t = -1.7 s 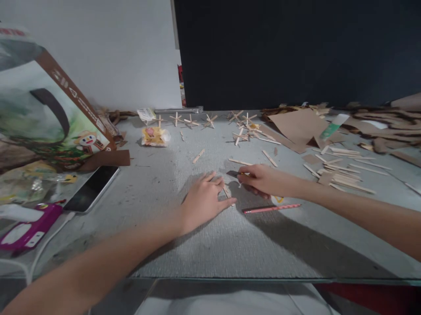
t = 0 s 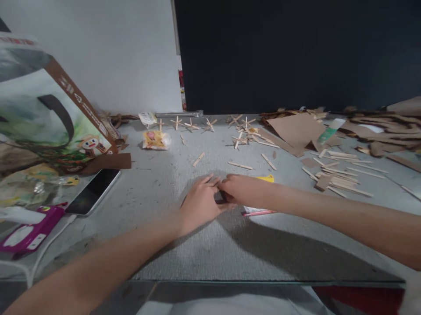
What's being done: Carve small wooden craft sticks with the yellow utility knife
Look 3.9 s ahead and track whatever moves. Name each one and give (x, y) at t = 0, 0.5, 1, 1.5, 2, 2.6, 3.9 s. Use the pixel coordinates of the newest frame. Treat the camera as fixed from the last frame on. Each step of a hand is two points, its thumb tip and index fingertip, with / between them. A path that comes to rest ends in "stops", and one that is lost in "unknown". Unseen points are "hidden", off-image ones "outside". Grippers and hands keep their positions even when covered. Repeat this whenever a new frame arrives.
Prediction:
small wooden craft stick: hidden (225, 194) (224, 193) (225, 193) (223, 186) (219, 178) (221, 178)
left hand: (233, 206)/(225, 191) (234, 205)/(227, 187) (231, 205)/(226, 185) (232, 204)/(227, 184) (229, 198)/(225, 173) (228, 186)/(216, 164) (229, 190)/(218, 164)
right hand: (228, 195)/(231, 201) (227, 190)/(228, 194) (229, 191)/(228, 196) (232, 194)/(232, 199) (231, 190)/(226, 191) (227, 174)/(230, 179) (245, 184)/(243, 180)

